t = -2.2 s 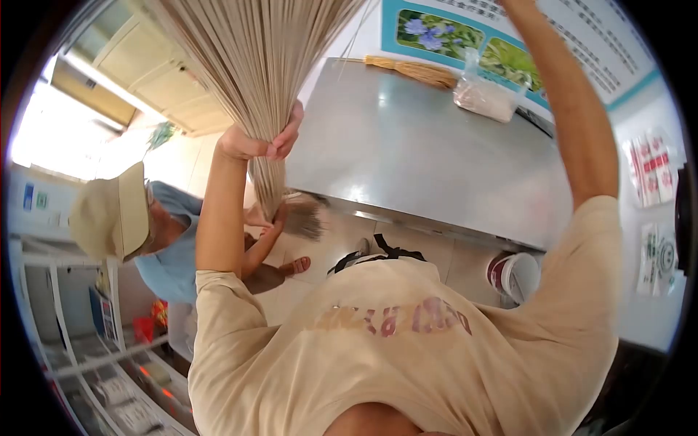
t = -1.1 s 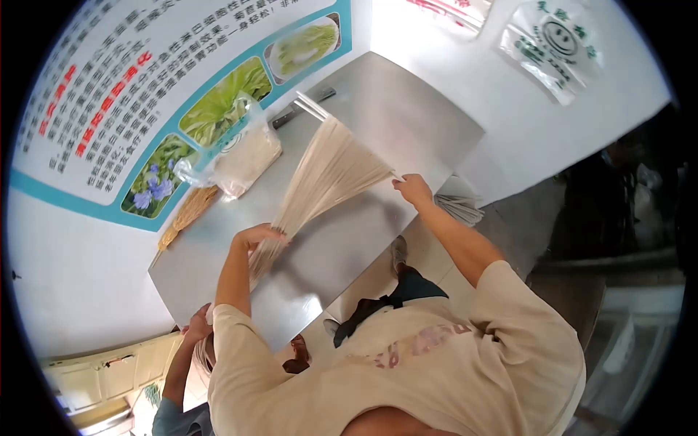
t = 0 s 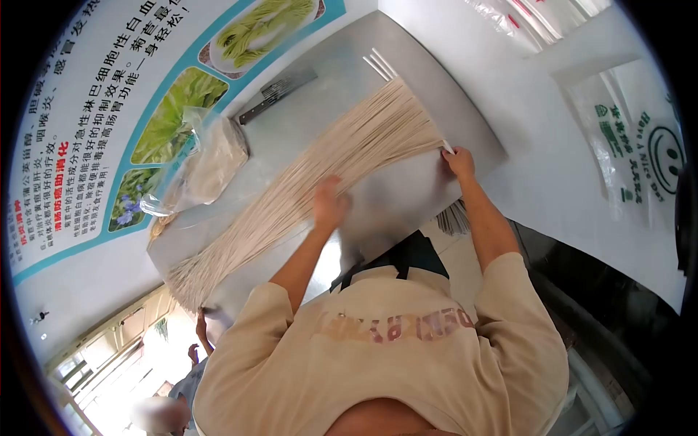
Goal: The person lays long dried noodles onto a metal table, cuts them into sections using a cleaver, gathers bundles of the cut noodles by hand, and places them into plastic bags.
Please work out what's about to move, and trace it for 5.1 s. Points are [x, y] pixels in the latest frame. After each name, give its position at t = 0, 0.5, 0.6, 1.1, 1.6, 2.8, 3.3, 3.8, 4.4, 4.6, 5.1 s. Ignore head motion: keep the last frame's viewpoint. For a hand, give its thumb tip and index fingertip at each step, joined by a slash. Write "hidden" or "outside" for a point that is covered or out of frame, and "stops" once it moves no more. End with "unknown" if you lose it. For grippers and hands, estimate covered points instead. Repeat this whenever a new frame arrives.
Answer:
bunch of thin white rods: [409, 101] [415, 94] [414, 93] [412, 98] [412, 95] [477, 181] [493, 266] [469, 223] hidden hidden hidden
left hand: [343, 195]/[339, 178] [375, 160]/[365, 149] [379, 122]/[368, 113] [395, 65]/[385, 73] [383, 62]/[376, 66] [448, 132]/[446, 131] [465, 144]/[461, 150] [402, 242]/[394, 229] [278, 280]/[282, 275] [261, 272]/[265, 268] [232, 269]/[227, 262]
right hand: [443, 150]/[448, 155] [456, 152]/[455, 147] [457, 154]/[453, 143] [456, 151]/[453, 136] [454, 137]/[455, 127] [489, 201]/[491, 201] [501, 306]/[502, 308] [468, 245]/[469, 250] [406, 206]/[405, 209] [335, 171]/[339, 175] [243, 119]/[251, 107]

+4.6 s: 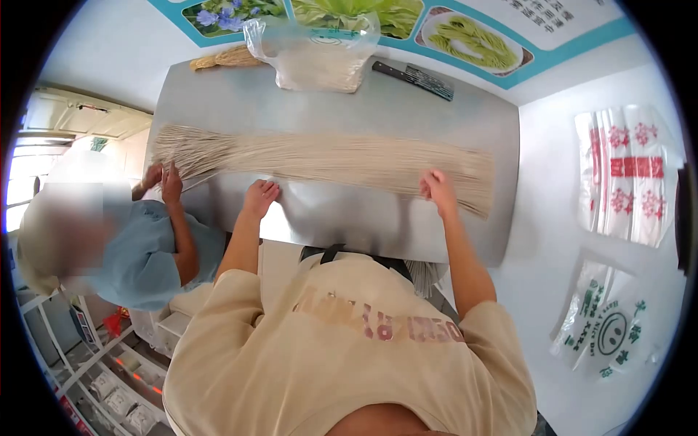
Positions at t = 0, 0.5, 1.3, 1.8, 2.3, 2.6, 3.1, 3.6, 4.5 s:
long bundle of dried noodles: [325, 156] [325, 156] [325, 156] [325, 156] [342, 153] [346, 157] [354, 157] [362, 157] [392, 151]
black-handled cleaver: [416, 80] [416, 80] [447, 100] [513, 216] [487, 211] [499, 198] [490, 198] [485, 211] [486, 194]
left hand: [264, 180]/[269, 180] [244, 153]/[245, 144] [263, 175]/[248, 164] [460, 158]/[458, 140] [484, 174]/[479, 161] [483, 172]/[479, 160] [482, 174]/[479, 160] [483, 181]/[481, 168] [483, 182]/[481, 171]
right hand: [425, 172]/[421, 177] [388, 67]/[396, 66] [441, 104]/[442, 103] [498, 245]/[501, 239] [484, 238]/[491, 232] [494, 226]/[500, 218] [488, 230]/[495, 219] [482, 242]/[489, 231] [488, 222]/[492, 212]

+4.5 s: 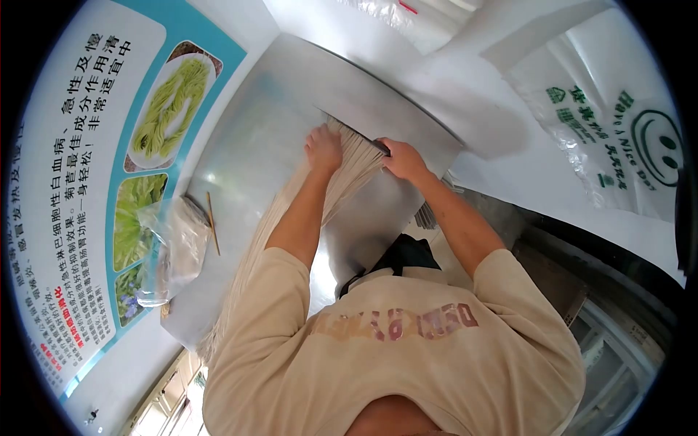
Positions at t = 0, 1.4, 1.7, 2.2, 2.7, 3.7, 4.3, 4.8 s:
long bundle of dried noodles: [273, 218] [320, 198] [320, 198] [320, 198] [320, 198] [317, 215] [282, 231] [276, 240]
black-handled cleaver: [358, 133] [359, 139] [359, 133] [359, 118] [399, 177] [439, 192] [401, 187] [378, 150]
left hand: [338, 134]/[327, 128] [332, 115]/[315, 101] [339, 119]/[322, 103] [336, 102]/[318, 88] [399, 166]/[388, 139] [339, 145]/[305, 125] [363, 180]/[335, 143] [359, 180]/[334, 146]
right hand: [386, 157]/[378, 142] [377, 146]/[382, 141] [377, 143]/[380, 131] [392, 135]/[387, 121] [414, 205]/[422, 190] [457, 228]/[456, 215] [422, 214]/[427, 209] [399, 176]/[398, 163]

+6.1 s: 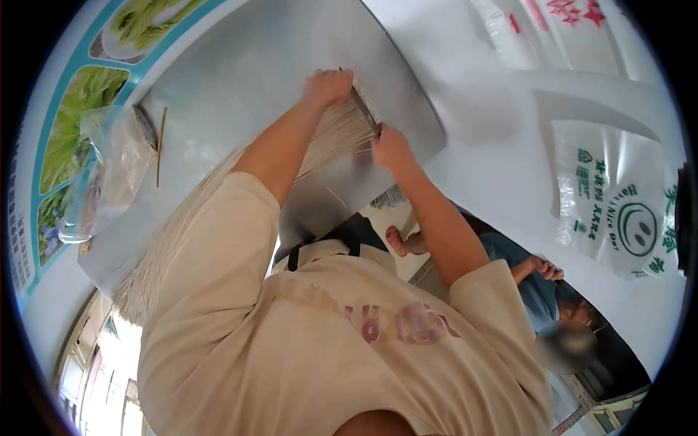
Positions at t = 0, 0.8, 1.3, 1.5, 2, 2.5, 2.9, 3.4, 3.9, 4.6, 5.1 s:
black-handled cleaver: [363, 109] [378, 126] [379, 139] [373, 127] [377, 122] [375, 103] [365, 106] [359, 108] [355, 102] [255, 157] [271, 155]
thin wooden measuring stick: [160, 147] [160, 147] [160, 147] [160, 147] [159, 143] [181, 110] [291, 144] [309, 138] [237, 143] [309, 120] [309, 120]
left hand: [347, 83]/[342, 83] [355, 97]/[352, 98] [364, 108]/[359, 108] [337, 98]/[328, 93] [169, 147]/[160, 143] [192, 117]/[191, 111] [290, 128]/[293, 129] [302, 130]/[307, 129] [227, 153]/[223, 146] [245, 148]/[247, 145] [247, 134]/[248, 129]
right hand: [377, 138]/[380, 130] [391, 154]/[395, 150] [388, 164]/[389, 158] [389, 161]/[390, 155] [388, 154]/[391, 151] [388, 139]/[391, 135] [381, 139]/[382, 138] [375, 139]/[375, 139] [365, 130]/[370, 134] [273, 184]/[280, 191] [283, 181]/[291, 176]

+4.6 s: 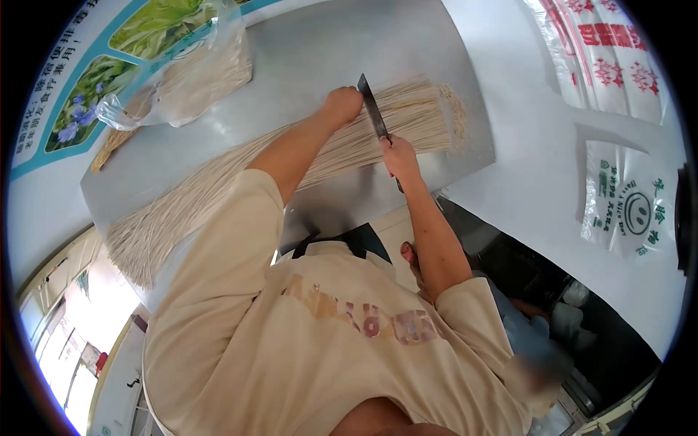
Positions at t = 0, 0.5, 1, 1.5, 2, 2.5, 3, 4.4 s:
black-handled cleaver: [374, 111] [374, 119] [373, 117] [387, 155] [382, 155] [416, 196] [412, 152] [413, 149]
thin wooden measuring stick: [398, 105] [398, 105] [398, 105] [398, 105] [398, 105] [409, 105] [345, 114] [365, 100]
short section of cut noodles: hidden hidden hidden [415, 116] [415, 116] [415, 116] [412, 100] [411, 99]
left hand: [353, 105]/[352, 104] [360, 94]/[357, 92] [360, 87]/[359, 86] [374, 127]/[373, 127] [372, 126]/[366, 124] [390, 112]/[384, 111] [330, 133]/[328, 126] [379, 102]/[369, 91]
right hand: [386, 138]/[384, 150] [380, 145]/[383, 145] [383, 139]/[386, 138] [393, 180]/[396, 180] [390, 180]/[392, 178] [414, 221]/[420, 218] [414, 180]/[417, 182] [418, 178]/[419, 174]

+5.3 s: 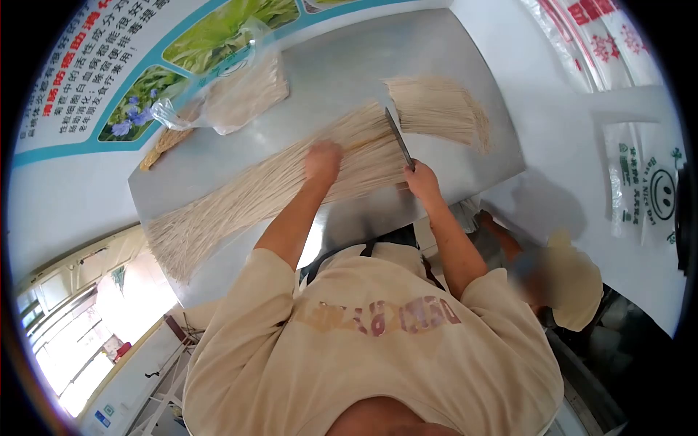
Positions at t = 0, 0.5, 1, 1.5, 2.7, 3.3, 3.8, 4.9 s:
black-handled cleaver: [399, 138] [376, 134] [311, 154] [315, 158] [331, 196] [333, 200] [357, 244] [345, 180]
thin wooden measuring stick: [362, 145] [346, 145] [346, 145] [346, 145] [346, 145] [346, 145] [353, 141] [269, 188]
short section of cut noodles: hidden hidden hidden hidden [350, 157] [350, 157] [350, 157] [342, 129]
left hand: [339, 154]/[338, 153] [292, 144]/[292, 137] [300, 149]/[302, 148] [301, 131]/[299, 145] [307, 155]/[306, 170] [323, 177]/[322, 176] [328, 151]/[329, 150] [262, 197]/[260, 191]
right hand: [406, 166]/[409, 164] [381, 165]/[386, 171] [317, 179]/[323, 190] [323, 182]/[331, 185] [336, 226]/[343, 226] [338, 223]/[343, 222] [351, 269]/[361, 263] [348, 210]/[358, 203]

